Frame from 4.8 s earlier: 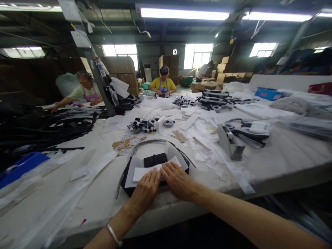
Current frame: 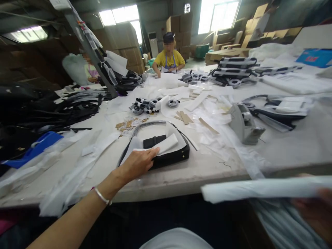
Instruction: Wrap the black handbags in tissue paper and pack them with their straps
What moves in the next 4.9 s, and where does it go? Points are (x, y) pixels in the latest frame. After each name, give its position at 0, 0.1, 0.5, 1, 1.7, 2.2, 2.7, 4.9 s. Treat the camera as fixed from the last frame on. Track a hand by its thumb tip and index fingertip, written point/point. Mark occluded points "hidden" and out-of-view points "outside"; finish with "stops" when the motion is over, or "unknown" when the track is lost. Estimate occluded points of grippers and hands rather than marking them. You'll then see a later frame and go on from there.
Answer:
black handbag with tissue lining: (157, 149) (156, 149) (152, 149) (152, 149) (152, 150) (151, 148) (148, 144) (134, 133)
white foam pad: (158, 147) (160, 145) (155, 148) (154, 152) (153, 154) (152, 149) (146, 144) (130, 123)
strap rolled in white tissue: hidden (197, 185) (161, 160) (152, 170) (154, 169) (153, 164) (145, 159) (137, 132)
left hand: (149, 160)/(159, 150) (149, 157)/(159, 150) (152, 161)/(159, 150) (153, 167)/(159, 155) (155, 166)/(160, 154) (152, 159)/(158, 150) (149, 156)/(155, 143) (130, 142)/(124, 132)

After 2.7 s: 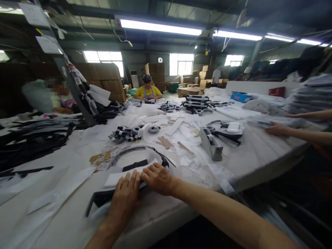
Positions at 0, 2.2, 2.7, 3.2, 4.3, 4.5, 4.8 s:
black handbag with tissue lining: (133, 176) (117, 164) (116, 161) (124, 162) (139, 171) stops
white foam pad: (131, 176) (114, 154) (117, 155) (120, 156) (142, 173) stops
strap rolled in white tissue: (130, 194) (122, 163) (116, 166) (128, 164) (140, 189) (140, 190) (139, 192)
white tissue strip: hidden hidden hidden (164, 174) (159, 190) (164, 190) (167, 194)
left hand: (134, 190)/(140, 173) (112, 176)/(106, 165) (108, 176)/(100, 167) (115, 175)/(113, 163) (145, 182)/(147, 174) (146, 182)/(147, 174) (147, 185)/(151, 172)

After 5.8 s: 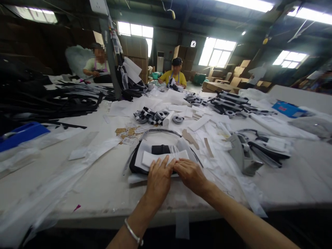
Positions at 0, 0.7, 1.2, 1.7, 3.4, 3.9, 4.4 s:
strap rolled in white tissue: (161, 176) (161, 176) (163, 175) (160, 177) hidden (170, 173) (160, 177)
white tissue strip: (182, 194) (181, 195) (182, 197) (182, 161) hidden (175, 155) (177, 159)
left hand: (169, 169)/(175, 159) (167, 172)/(174, 163) (166, 174)/(177, 163) (164, 176)/(177, 166) unknown
right hand: (176, 167)/(174, 172) (180, 172)/(176, 163) (190, 207)/(180, 200) (181, 165)/(177, 165) (252, 149)/(252, 156) (262, 153)/(264, 156) unknown

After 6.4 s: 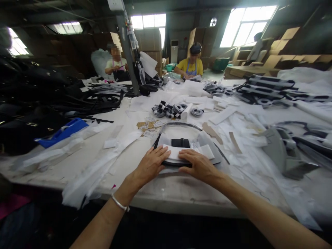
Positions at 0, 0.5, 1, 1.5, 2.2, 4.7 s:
black handbag with tissue lining: (184, 151) (183, 151) (182, 149) (185, 145) (191, 145) (181, 131)
white foam pad: (186, 154) (185, 153) (184, 152) (186, 148) (189, 140) (177, 131)
strap rolled in white tissue: (184, 166) (185, 165) (183, 164) (186, 158) (194, 151) (182, 135)
white tissue strip: (197, 151) (198, 151) (197, 151) (200, 147) (202, 144) (187, 129)
left hand: (163, 166)/(170, 152) (163, 161)/(169, 154) (164, 163)/(169, 154) (160, 155)/(171, 149) (169, 151)/(172, 142) (157, 147)/(158, 137)
right hand: (179, 169)/(176, 157) (176, 166)/(172, 158) (174, 167)/(171, 157) (174, 157)/(174, 150) (243, 154)/(238, 154) (190, 130)/(191, 125)

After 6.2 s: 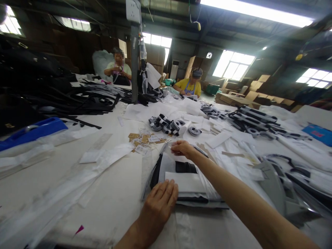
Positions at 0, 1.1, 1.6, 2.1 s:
black handbag with tissue lining: (186, 180) (195, 183) (193, 182) (193, 181)
white foam pad: (188, 183) (197, 186) stops
strap rolled in white tissue: (189, 203) (198, 207) (197, 205) (195, 206)
white tissue strip: (182, 218) outside (185, 219) (181, 188)
left hand: (172, 199)/(179, 187) (172, 199)/(182, 191) (172, 202)/(181, 194) (181, 197)/(178, 187)
right hand: (170, 147)/(173, 145) (192, 228)/(184, 224) (188, 206)/(179, 207) (181, 177)/(181, 178)

